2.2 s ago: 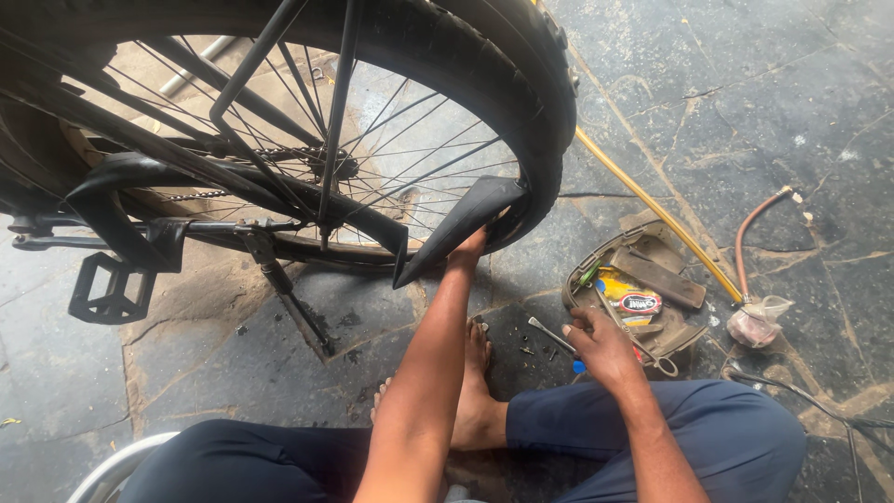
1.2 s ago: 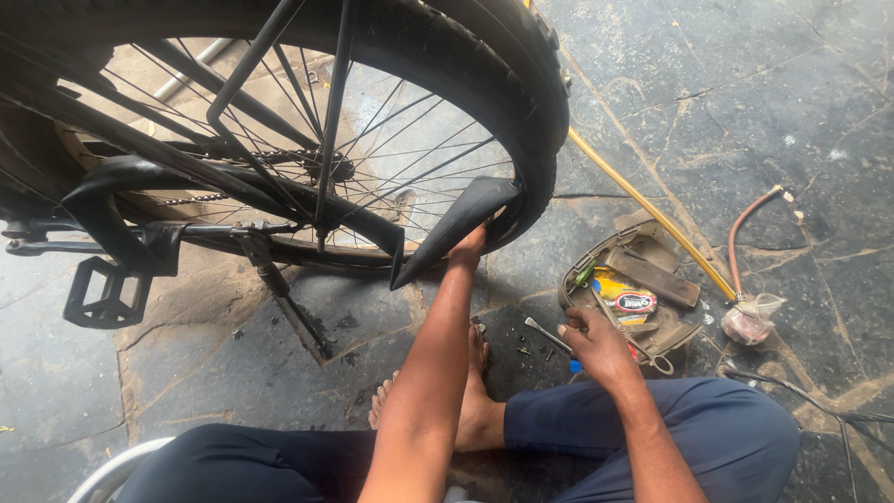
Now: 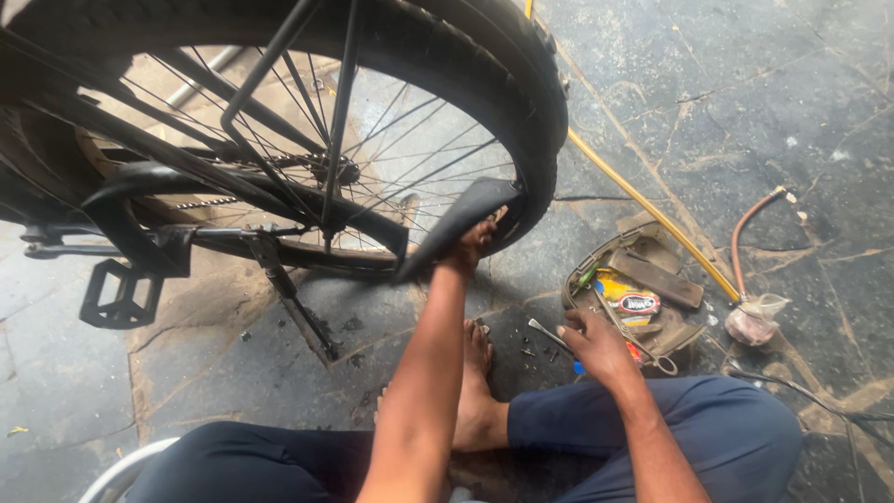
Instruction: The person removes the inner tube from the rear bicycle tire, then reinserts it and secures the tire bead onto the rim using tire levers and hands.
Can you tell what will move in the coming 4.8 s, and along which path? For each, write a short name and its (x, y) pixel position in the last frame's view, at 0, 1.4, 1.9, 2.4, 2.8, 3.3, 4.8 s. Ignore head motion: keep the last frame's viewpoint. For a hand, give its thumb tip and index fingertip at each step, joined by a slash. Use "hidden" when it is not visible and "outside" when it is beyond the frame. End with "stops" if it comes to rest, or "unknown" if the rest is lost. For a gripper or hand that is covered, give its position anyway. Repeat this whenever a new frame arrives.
black rubber inner tube: (454, 228) (405, 241) (405, 241) (405, 241) (405, 241) (405, 241) (443, 221)
bicycle rear wheel with black tire: (332, 161) (348, 178) (316, 161) (333, 190) (312, 188) (300, 175) (345, 176)
black bicycle with rear rack: (154, 161) hidden hidden hidden (52, 212) stops
right hand: (561, 327)/(571, 309) (450, 276)/(443, 266) (490, 242)/(493, 241) (499, 216)/(511, 206) (494, 236)/(501, 220) (486, 226)/(496, 208) (477, 268)/(478, 242)

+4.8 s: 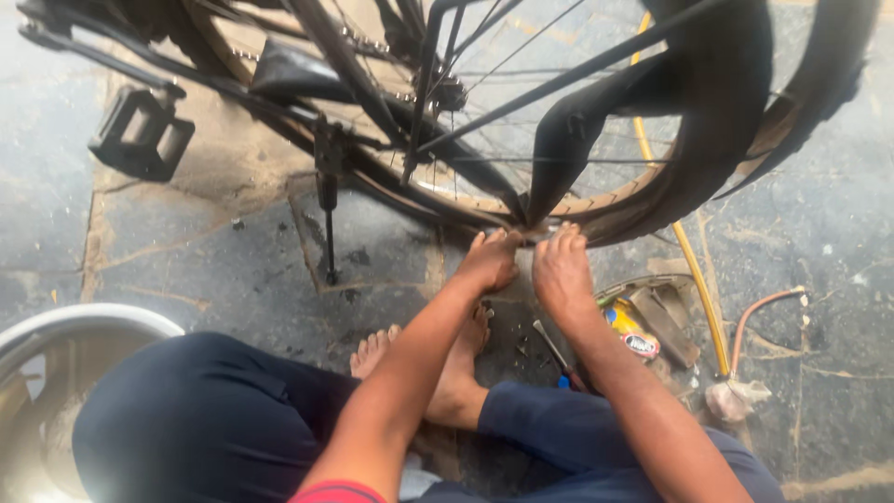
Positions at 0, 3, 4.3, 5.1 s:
black rubber inner tube: (538, 196) (513, 107) (479, 199) (474, 203)
bicycle rear wheel with black tire: (447, 95) (455, 77) (461, 95) (453, 94)
black bicycle with rear rack: (210, 35) hidden outside outside
right hand: (544, 256)/(555, 232) (626, 164)/(682, 157) (637, 186)/(692, 170) (641, 197)/(707, 176)

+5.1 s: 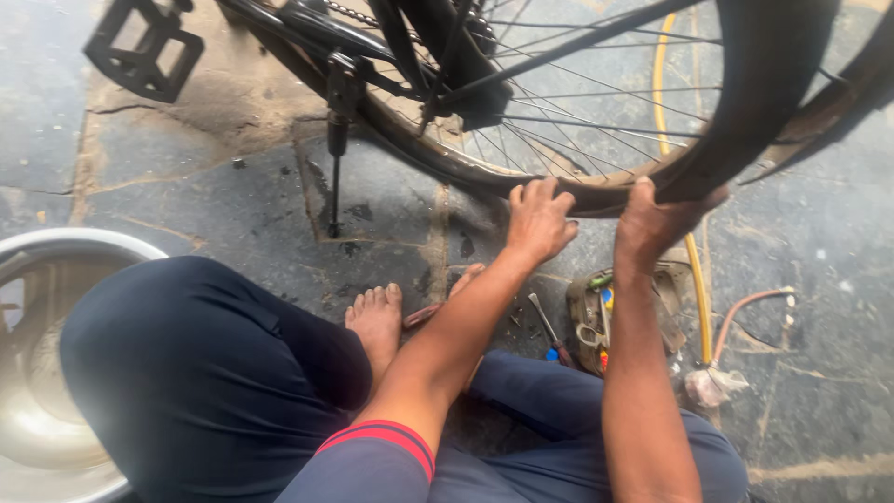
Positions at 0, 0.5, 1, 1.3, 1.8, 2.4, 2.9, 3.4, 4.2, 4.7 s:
black rubber inner tube: (482, 177) (472, 179) (479, 185) (500, 192) (469, 171) (469, 171) (469, 171) (468, 170) (468, 179) (487, 186)
bicycle rear wheel with black tire: (475, 63) (479, 66) (475, 80) (473, 74) (497, 30) (523, 47) (505, 24) (486, 67) stops
left hand: (573, 228)/(568, 203) (568, 232)/(567, 210) (574, 232)/(578, 196) (612, 228)/(627, 191) outside outside (669, 114)/(666, 69) (542, 217)/(540, 180) (544, 222)/(549, 210) (593, 219)/(589, 181)
right hand: (650, 188)/(718, 174) (652, 189)/(720, 172) (649, 190)/(713, 172) (647, 181)/(710, 170) (638, 173)/(701, 162) (673, 144)/(711, 134) (684, 149)/(697, 138) (678, 157)/(701, 147) (671, 161)/(699, 151) (676, 166)/(692, 148)

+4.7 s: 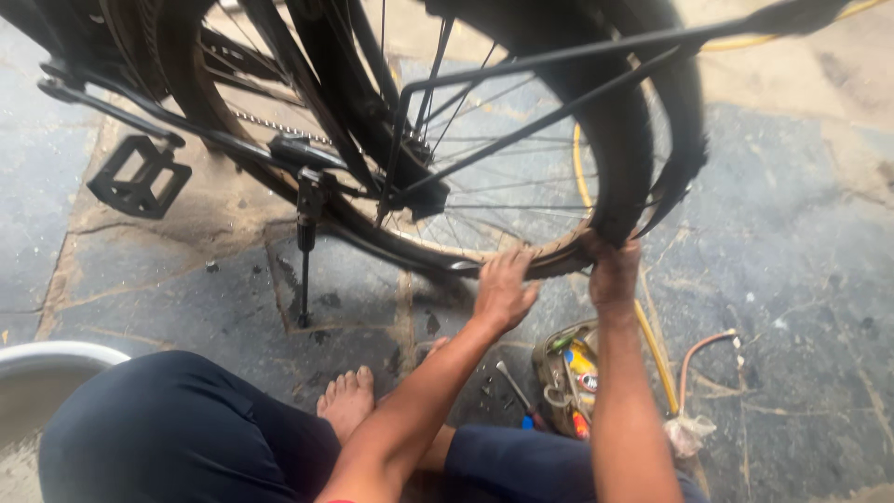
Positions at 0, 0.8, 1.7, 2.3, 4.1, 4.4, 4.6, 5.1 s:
black rubber inner tube: (440, 263) (433, 260) (349, 236) (373, 259) (418, 253) (466, 272) (500, 301) (474, 316)
bicycle rear wheel with black tire: (419, 168) (422, 153) (405, 145) (410, 139) (409, 137) (427, 130) (421, 135) (416, 158)
black bicycle with rear rack: (140, 63) (140, 63) (140, 63) (140, 63) hidden hidden hidden (76, 83)
left hand: (539, 281)/(530, 247) (546, 271)/(540, 250) (207, 88)/(219, 95) (214, 82)/(215, 83) unknown
right hand: (591, 230)/(602, 213) (597, 228)/(606, 214) (578, 235)/(590, 216) (586, 237)/(599, 219) (534, 266)/(538, 254) (611, 254)/(624, 232) (626, 226)/(652, 201) (576, 213)/(640, 205)

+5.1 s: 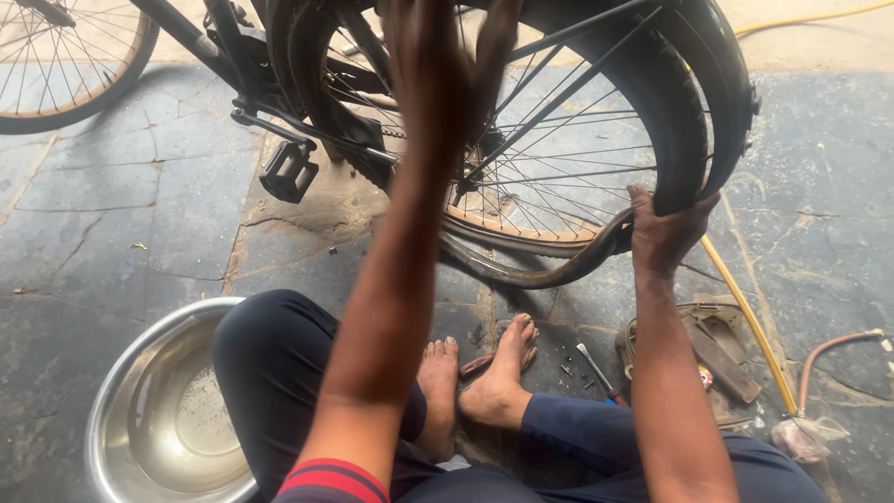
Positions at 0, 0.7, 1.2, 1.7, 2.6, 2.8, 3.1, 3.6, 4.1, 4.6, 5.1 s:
black rubber inner tube: (538, 277) (517, 261) (513, 250) (509, 250) (507, 256) (513, 264) (507, 255) (505, 243) (499, 249) (509, 250) (504, 267)
bicycle rear wheel with black tire: (489, 147) (488, 131) (487, 134) (490, 137) (483, 144) (481, 153) (489, 141) (481, 135) (490, 139) (518, 143) (515, 157)
left hand: (502, 53)/(462, 11) (608, 233)/(590, 203) (633, 245)/(643, 225) (625, 231)/(633, 208) (671, 171)/(669, 149) (671, 175)/(658, 157) (619, 247)/(598, 218) (585, 255)/(573, 222) (581, 258)/(594, 243) (596, 257)/(591, 244) (621, 252)/(605, 260)
right hand: (634, 184)/(700, 173) (646, 180)/(713, 168) (652, 186)/(716, 171) (650, 189)/(714, 177) (650, 191)/(662, 167) (663, 189)/(658, 183) (661, 201)/(670, 180) (652, 200)/(671, 171) (656, 202)/(674, 182) (690, 202)/(706, 191) (686, 205)/(704, 195)

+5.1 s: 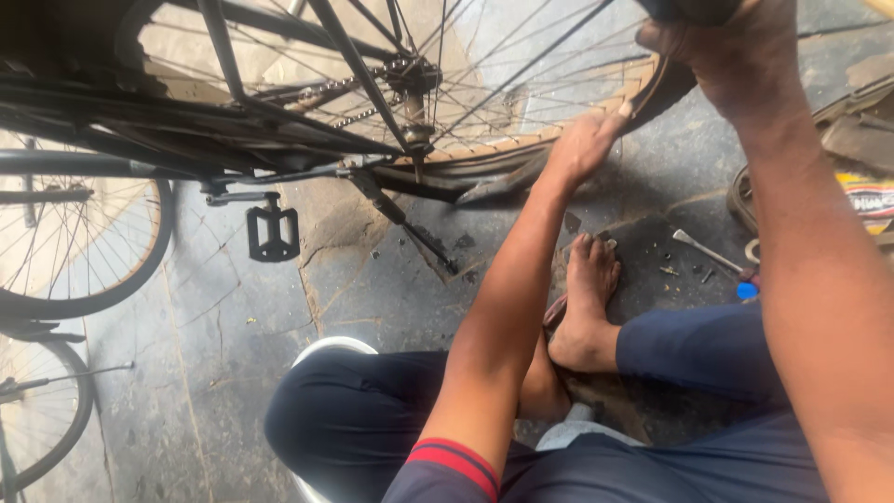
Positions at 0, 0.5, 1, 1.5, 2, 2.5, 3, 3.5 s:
black rubber inner tube: (503, 184) (462, 182) (445, 196) (445, 196) (452, 155) (460, 161) (466, 171) (452, 170)
bicycle rear wheel with black tire: (416, 81) (380, 61) (386, 39) (403, 37) (402, 22) (391, 33) (398, 36) (406, 47)
left hand: (624, 107)/(615, 121) (517, 127)/(535, 111) (437, 60)/(428, 42) (461, 88)/(486, 67) (541, 127)/(510, 97) (548, 151)/(518, 102) (569, 152)/(555, 112) (591, 124)/(578, 88)
right hand: (643, 39)/(668, 6) (619, 26)/outside (608, 3)/outside (612, 9)/outside outside (604, 8)/outside (610, 9)/outside (625, 34)/outside

